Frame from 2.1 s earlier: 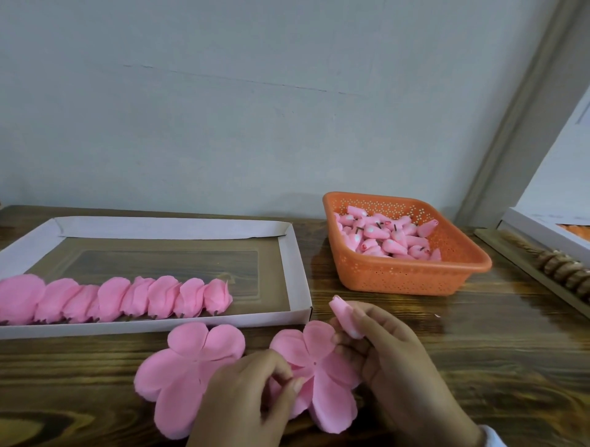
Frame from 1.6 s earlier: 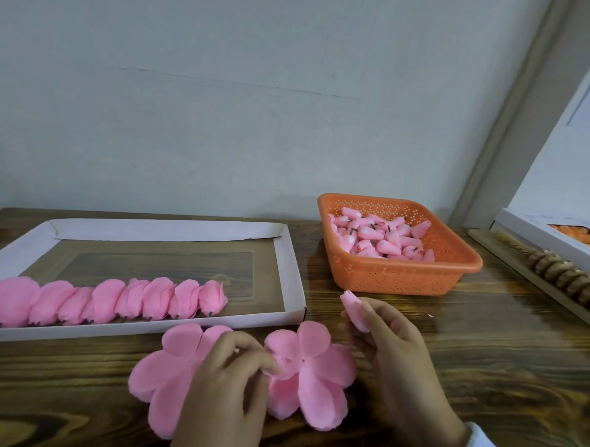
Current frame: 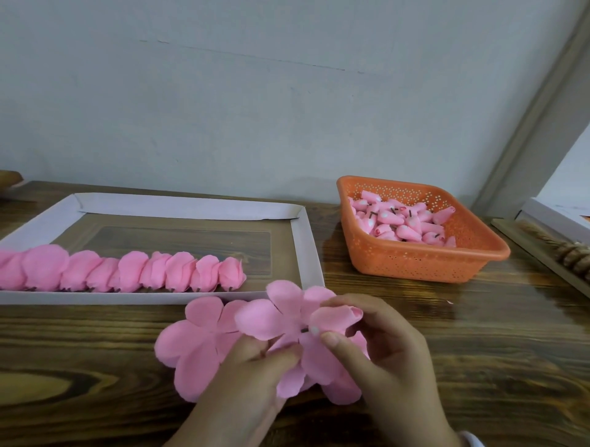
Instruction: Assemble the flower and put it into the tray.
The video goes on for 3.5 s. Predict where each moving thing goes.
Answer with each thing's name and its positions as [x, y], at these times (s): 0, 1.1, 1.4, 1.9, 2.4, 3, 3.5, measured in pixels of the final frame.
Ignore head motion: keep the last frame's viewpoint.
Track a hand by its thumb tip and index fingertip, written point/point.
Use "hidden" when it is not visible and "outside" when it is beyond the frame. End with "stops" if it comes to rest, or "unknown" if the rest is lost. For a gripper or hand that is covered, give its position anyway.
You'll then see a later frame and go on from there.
pink rose bud core: [334, 319] [303, 326] hidden hidden hidden hidden hidden
small pink petal layer: [295, 332] [319, 348] [319, 363] [303, 353] [292, 374] [279, 377] [292, 356]
left hand: [311, 353]/[329, 328] [293, 334]/[288, 266] [307, 328]/[344, 315] [272, 310]/[303, 331] [281, 318]/[304, 294] [312, 382]/[302, 276] [331, 365]/[321, 305]
right hand: [324, 335]/[328, 302] [310, 366]/[302, 324] [293, 387]/[312, 328] [344, 314]/[331, 317] [281, 323]/[271, 328] [270, 367]/[262, 348] [298, 329]/[292, 330]

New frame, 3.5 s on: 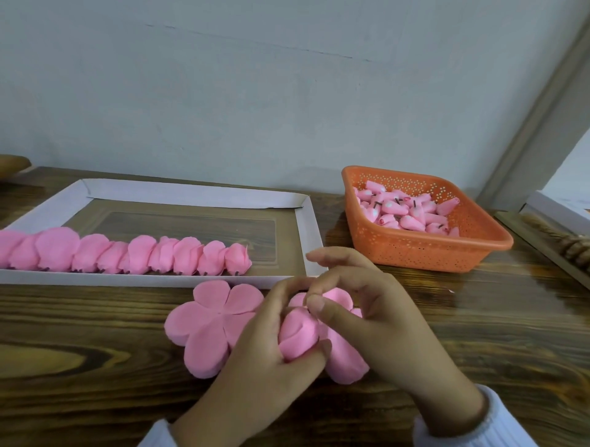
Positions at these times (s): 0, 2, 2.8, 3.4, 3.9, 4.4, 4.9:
small pink petal layer: [299, 334] [341, 288] [336, 292] [334, 292] stops
large pink petal layer: [218, 318] [218, 318] [217, 319] [217, 318] [217, 316] [245, 310] [240, 309]
left hand: [336, 343]/[327, 285] [185, 316]/[187, 302] [198, 295]/[195, 292] [183, 303]/[184, 301] [188, 288]/[190, 296] [225, 291]/[251, 287] [238, 294]/[237, 295]
right hand: [305, 308]/[300, 309] [331, 279]/[314, 296] [321, 280]/[309, 297] [321, 281]/[307, 293] [319, 282]/[308, 294] [317, 280]/[308, 296] [313, 280]/[308, 298]

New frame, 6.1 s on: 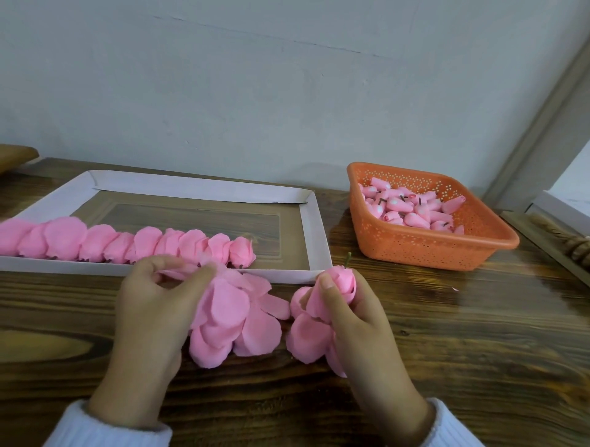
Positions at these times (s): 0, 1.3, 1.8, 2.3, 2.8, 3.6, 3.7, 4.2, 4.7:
small pink petal layer: [336, 289] [295, 323] hidden hidden hidden hidden hidden hidden hidden
large pink petal layer: [214, 295] [297, 291] [302, 305] [294, 301] [305, 320] [300, 339] [300, 340] [302, 346] [292, 341]
left hand: [211, 259]/[193, 259] [284, 278]/[302, 261] [285, 268]/[296, 243] [281, 274]/[288, 258] [294, 289]/[287, 229] [303, 295]/[315, 248] [302, 295]/[311, 247] [301, 301]/[315, 260] [329, 363]/[324, 241]
right hand: [319, 278]/[308, 290] [270, 312]/[281, 340] [293, 335]/[290, 303] [294, 329]/[286, 291] [292, 306]/[287, 294] [289, 310]/[286, 300] [289, 309]/[286, 296] [289, 312]/[289, 312] [289, 335]/[284, 327]

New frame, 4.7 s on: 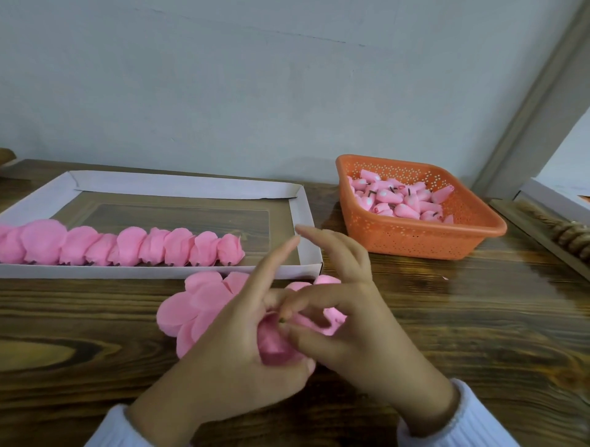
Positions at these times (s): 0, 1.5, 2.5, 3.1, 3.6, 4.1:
pink rose bud core: hidden [260, 299] [273, 278] [289, 276] [289, 277] [299, 285]
small pink petal layer: hidden [267, 300] [274, 281] [290, 282] [290, 284] [298, 291]
large pink petal layer: [279, 338] [276, 301] [274, 282] [293, 287] [296, 290] [302, 295]
left hand: [317, 358]/[309, 235] [326, 342]/[304, 254] [327, 304]/[299, 251] [322, 307]/[316, 285] [309, 319]/[320, 289] [323, 326]/[332, 297]
right hand: [276, 332]/[270, 324] [292, 298]/[266, 283] [314, 284]/[308, 252] [315, 274]/[315, 251] [322, 280]/[320, 278] [314, 282]/[316, 278]

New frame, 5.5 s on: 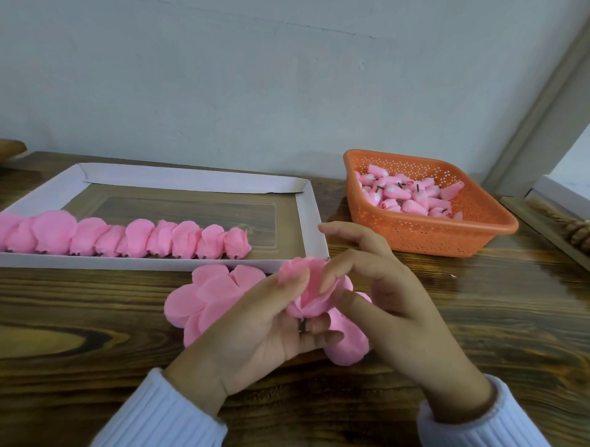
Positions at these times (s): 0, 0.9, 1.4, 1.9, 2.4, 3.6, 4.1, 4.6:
pink rose bud core: hidden hidden hidden hidden hidden [307, 278] [303, 284] [300, 302]
small pink petal layer: hidden hidden hidden hidden hidden [305, 285] [304, 287] [301, 306]
large pink petal layer: [310, 287] [301, 287] [313, 288] [312, 283] [314, 286] [305, 290] [304, 291] [302, 308]
left hand: [318, 272]/[345, 284] [318, 273]/[338, 273] [334, 317]/[345, 274] [320, 325]/[343, 271] [310, 285]/[343, 262] [331, 320]/[344, 281] [337, 322]/[344, 288] [339, 300]/[336, 269]
right hand: [324, 294]/[313, 298] [312, 298]/[315, 287] [318, 286]/[311, 263] [318, 297]/[305, 291] [316, 296]/[308, 292] [320, 291]/[309, 255] [297, 301]/[290, 244] [311, 263]/[271, 276]

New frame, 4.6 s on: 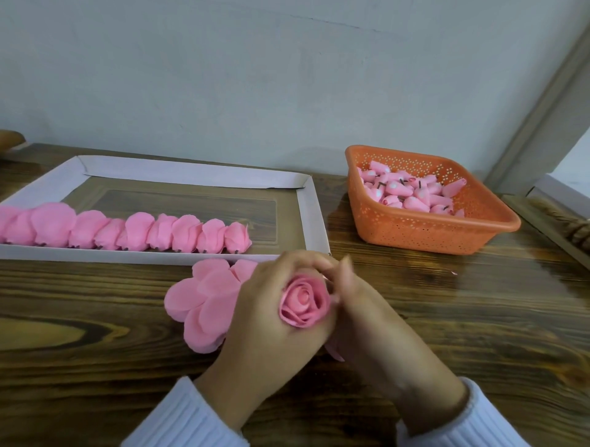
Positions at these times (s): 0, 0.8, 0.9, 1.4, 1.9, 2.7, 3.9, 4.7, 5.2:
pink rose bud core: [302, 297] [271, 272] [274, 274] [280, 274] [273, 276] hidden hidden hidden hidden
small pink petal layer: [303, 300] [275, 274] [278, 276] [283, 275] [278, 277] hidden hidden hidden hidden
large pink petal layer: [304, 302] [278, 275] [281, 277] [286, 276] [283, 278] [300, 317] [303, 322] [301, 317] [303, 317]
left hand: [341, 295]/[339, 264] [332, 287]/[321, 277] [337, 286]/[330, 277] [336, 281]/[338, 273] [332, 281]/[336, 270] [332, 281]/[358, 331] [317, 277]/[355, 324] [337, 317]/[353, 306] [334, 298]/[356, 307]
right hand: [314, 257]/[272, 271] [292, 276]/[257, 267] [293, 274]/[260, 272] [297, 272]/[263, 279] [292, 270]/[261, 274] [322, 297]/[315, 280] [335, 326]/[330, 329] [317, 309]/[326, 319] [322, 303]/[318, 301]

